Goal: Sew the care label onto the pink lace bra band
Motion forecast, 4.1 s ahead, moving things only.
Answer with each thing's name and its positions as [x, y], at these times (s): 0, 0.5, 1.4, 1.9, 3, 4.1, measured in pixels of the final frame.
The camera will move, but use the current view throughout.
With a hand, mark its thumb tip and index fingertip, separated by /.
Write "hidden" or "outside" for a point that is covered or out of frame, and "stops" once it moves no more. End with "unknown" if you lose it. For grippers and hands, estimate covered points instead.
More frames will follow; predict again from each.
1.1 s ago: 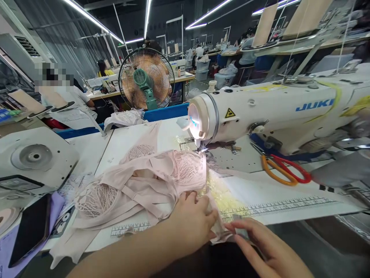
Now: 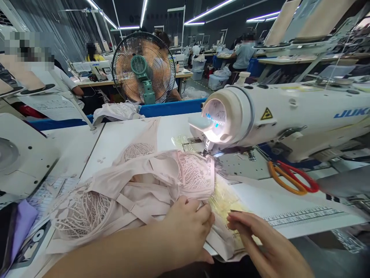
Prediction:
small flat dark tool: [236, 212] [215, 209] [213, 211] [214, 209] [217, 215] [217, 216]
left hand: [219, 267]/[214, 214] [215, 264]/[214, 214] [212, 268]/[216, 221] [212, 271]/[217, 224] stops
right hand: [239, 231]/[228, 215] [221, 215]/[214, 210] [220, 217]/[217, 226] [221, 215]/[218, 223] [226, 223]/[222, 231] [226, 222]/[217, 224]

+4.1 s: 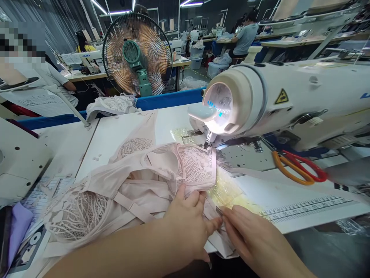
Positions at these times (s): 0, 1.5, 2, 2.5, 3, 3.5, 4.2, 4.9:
small flat dark tool: [220, 211] [253, 223] [255, 230] [257, 236] [226, 217] [241, 231] [244, 233] [233, 221]
left hand: [216, 266]/[222, 219] [223, 270]/[221, 217] [229, 272]/[220, 215] outside/[230, 225] outside/[232, 229] unknown
right hand: [229, 218]/[220, 219] [266, 235]/[258, 238] unknown

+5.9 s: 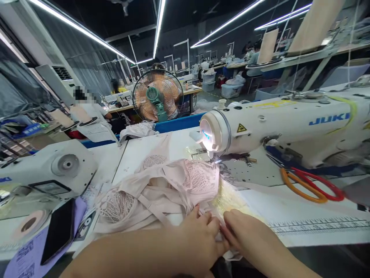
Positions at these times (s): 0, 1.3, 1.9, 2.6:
pink lace bra: [165, 192] [169, 196] [168, 201] [167, 204]
left hand: outside/[233, 240] outside/[239, 253] outside/[247, 250] outside/[234, 230]
right hand: [226, 222]/[230, 231] [217, 226]/[220, 220] [246, 220]/[251, 230] [238, 216]/[243, 227]

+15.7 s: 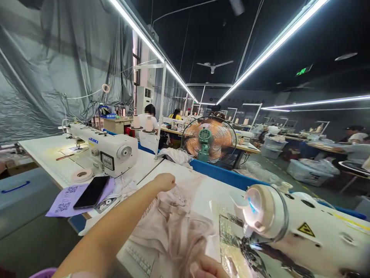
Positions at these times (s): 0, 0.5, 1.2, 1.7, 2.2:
pink lace bra: [173, 228] [176, 213] [180, 193] [177, 193] [179, 198]

